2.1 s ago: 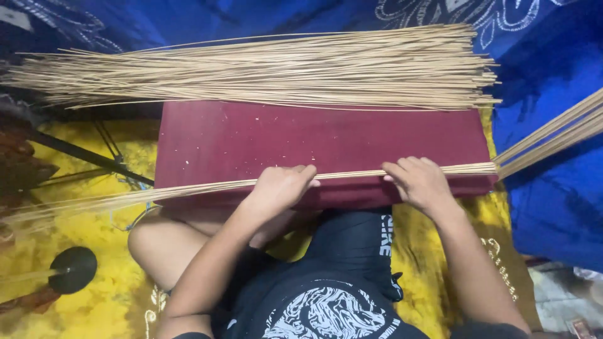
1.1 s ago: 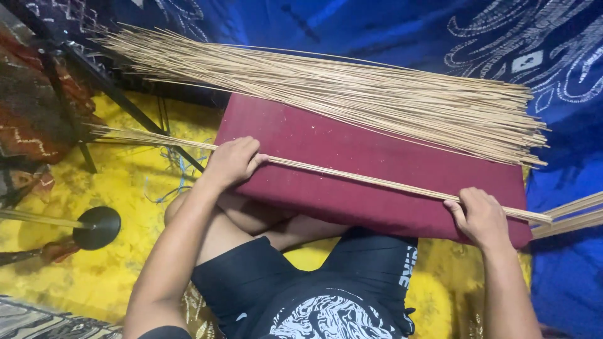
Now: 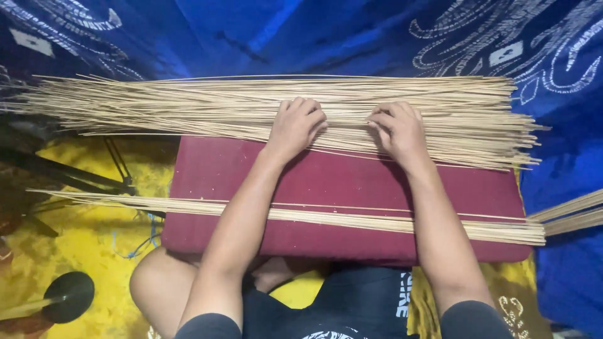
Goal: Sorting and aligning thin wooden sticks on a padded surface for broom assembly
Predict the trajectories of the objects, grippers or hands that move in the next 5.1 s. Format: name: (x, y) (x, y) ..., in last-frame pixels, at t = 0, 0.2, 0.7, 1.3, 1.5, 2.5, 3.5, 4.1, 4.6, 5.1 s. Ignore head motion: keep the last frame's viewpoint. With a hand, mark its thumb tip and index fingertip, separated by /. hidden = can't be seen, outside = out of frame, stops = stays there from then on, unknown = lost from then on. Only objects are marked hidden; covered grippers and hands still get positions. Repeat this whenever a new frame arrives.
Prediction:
single thin wooden stick: (306, 120) (323, 115) (357, 108) (353, 116) (352, 114) (339, 111) (346, 125) (333, 133) (336, 128) (316, 129)
left hand: (326, 124)/(320, 123) (325, 120)/(323, 118) (299, 115)/(297, 113) (305, 116)/(305, 114) (305, 115)/(306, 116) (217, 105)/(232, 86) (317, 128)/(319, 124) (326, 134)/(326, 132) (304, 128)/(301, 129) (307, 136)/(310, 136)
right hand: (370, 123)/(371, 124) (381, 119)/(381, 121) (441, 112)/(437, 110) (389, 121)/(386, 122) (398, 116)/(395, 117) (390, 127)/(376, 119) (362, 131)/(362, 128) (358, 135)/(359, 136) (361, 134)/(361, 133) (353, 139)/(351, 138)

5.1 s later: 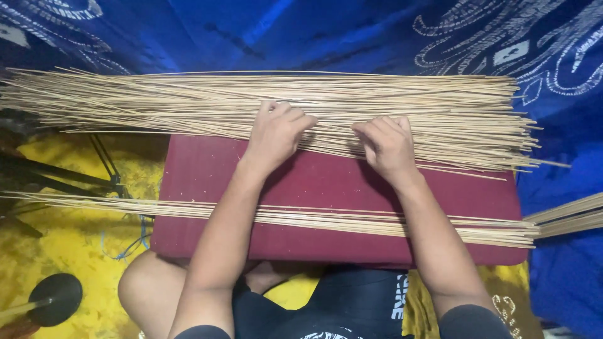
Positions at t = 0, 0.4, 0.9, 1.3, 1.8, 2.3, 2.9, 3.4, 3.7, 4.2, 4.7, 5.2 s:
single thin wooden stick: (316, 121) (290, 124) (288, 114) (290, 126) (290, 123) (291, 127) (290, 127) (288, 119) (289, 119) (288, 134) (289, 136) (309, 136)
left hand: (306, 128)/(309, 128) (326, 134)/(324, 138) (292, 116)/(294, 118) (320, 136)/(321, 137) (314, 132)/(315, 135) (316, 135)/(319, 132) (319, 136)/(313, 137) (297, 123)/(292, 125) (296, 122)/(293, 123) (328, 142)/(324, 143) (329, 142)/(325, 146) (325, 147)/(324, 152)
right hand: (357, 132)/(354, 131) (350, 138)/(347, 138) (362, 135)/(358, 134) (353, 140)/(351, 139) (356, 142)/(353, 139) (351, 145)/(348, 141) (353, 148)/(350, 146) (366, 139)/(360, 136) (393, 129)/(390, 128) (350, 146)/(344, 146) (351, 146)/(347, 144) (379, 161)/(374, 160)

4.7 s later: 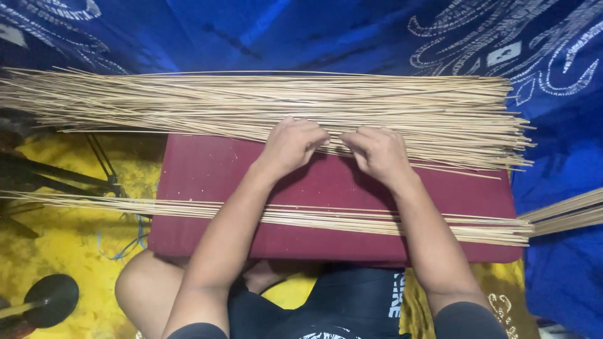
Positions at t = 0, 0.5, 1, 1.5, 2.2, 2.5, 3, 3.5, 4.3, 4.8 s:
single thin wooden stick: (287, 135) (307, 134) (319, 246) (366, 276) (363, 279) (363, 277) (356, 274) (343, 256) (331, 270) (340, 256)
left hand: (327, 140)/(323, 144) (323, 144)/(322, 149) (320, 253)/(319, 255) (328, 296)/(319, 289) (295, 282)/(289, 283) (291, 274)/(286, 275) (275, 269)/(274, 272) (259, 274)/(261, 274) (198, 268)/(210, 264) (218, 257)/(229, 255)
right hand: (349, 144)/(344, 142) (376, 158)/(371, 158) (398, 269)/(385, 259) (410, 276)/(394, 266) (379, 276)/(366, 272) (369, 275)/(352, 270) (339, 272)/(327, 269) (369, 258)/(355, 251) (311, 268)/(292, 259) (340, 259)/(318, 243)

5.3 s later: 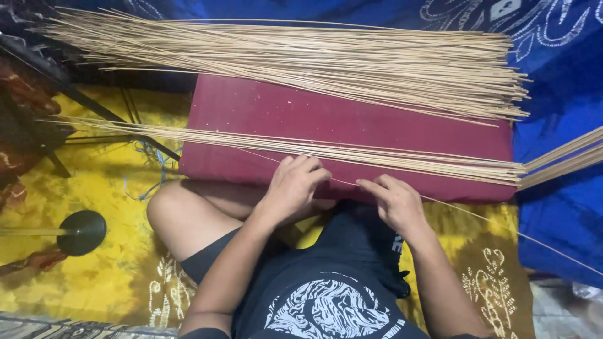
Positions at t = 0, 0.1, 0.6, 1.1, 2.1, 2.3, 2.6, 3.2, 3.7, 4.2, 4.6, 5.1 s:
single thin wooden stick: (400, 191) (401, 191) (402, 174) (398, 171) (402, 205) (378, 210) (360, 207) (306, 179) (285, 157) (277, 146) (275, 150) (269, 145)
left hand: (322, 179)/(327, 181) (310, 172)/(311, 176) (277, 166)/(283, 169) (262, 172)/(264, 172) (321, 173)/(336, 177) (285, 158)/(300, 167) (294, 167)/(310, 178) (267, 151)/(283, 161) (275, 146)/(288, 154) (287, 147)/(299, 154) (271, 144)/(283, 148) (320, 164)/(331, 170)
right hand: (380, 192)/(362, 185) (378, 191)/(361, 187) (408, 184)/(391, 177) (422, 180)/(404, 175) (381, 199)/(361, 189) (358, 203)/(342, 196) (347, 204)/(331, 197) (349, 206)/(336, 195) (364, 195)/(351, 186) (373, 199)/(360, 192) (396, 194)/(383, 187) (390, 205)/(380, 199)

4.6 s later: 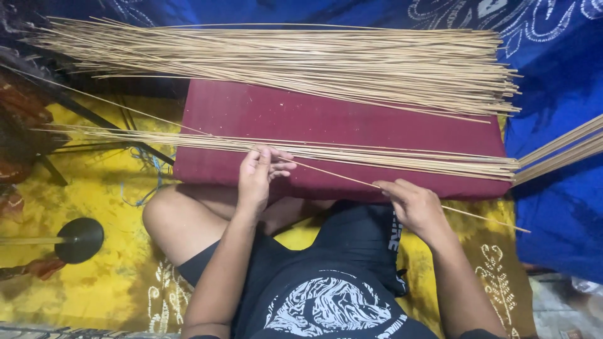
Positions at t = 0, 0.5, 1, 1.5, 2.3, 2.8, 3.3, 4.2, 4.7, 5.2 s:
single thin wooden stick: (269, 154) (262, 149) (261, 155) (251, 142) (248, 124) (249, 127) (249, 133) (264, 150) (288, 167) (345, 188)
left hand: (264, 148)/(276, 152) (313, 167)/(325, 173) (332, 180)/(342, 188) (297, 154)/(308, 158) (322, 153)/(332, 160) (309, 149)/(320, 156) (333, 160)/(344, 166) (330, 164)/(343, 168) (336, 175)/(348, 176) (330, 182)/(343, 182)
right hand: (390, 195)/(377, 188) (384, 206)/(374, 200) (385, 212)/(378, 209) (419, 204)/(414, 202) (424, 207)/(405, 201) (426, 206)/(409, 200) (412, 198)/(404, 194) (410, 196)/(403, 192) (409, 198)/(406, 198) (419, 201)/(418, 200)

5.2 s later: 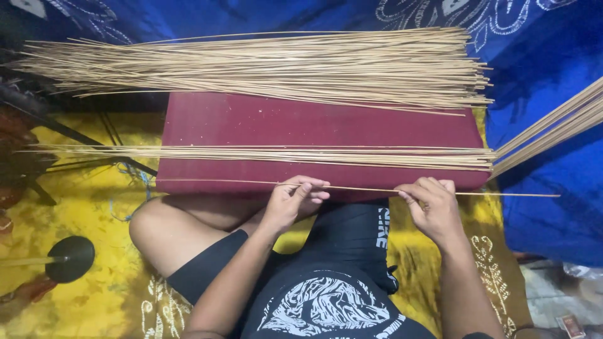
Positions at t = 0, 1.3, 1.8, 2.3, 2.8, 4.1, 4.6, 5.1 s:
single thin wooden stick: (325, 186) (340, 189) (318, 162) (328, 191) (328, 193) (331, 187) (333, 198) (304, 193)
left hand: (309, 181)/(323, 181) (258, 186)/(275, 186) (208, 168)/(223, 164) (171, 177)/(185, 171) (180, 191)/(177, 174) (156, 182)/(151, 168) (270, 191)/(281, 186) (266, 185)/(275, 182)
right hand: (399, 194)/(398, 193) (379, 188)/(373, 187) (393, 173)/(385, 170) (359, 191)/(351, 191) (376, 193)/(367, 192) (394, 189)/(383, 186) (339, 200)/(326, 199) (336, 199)/(325, 197)

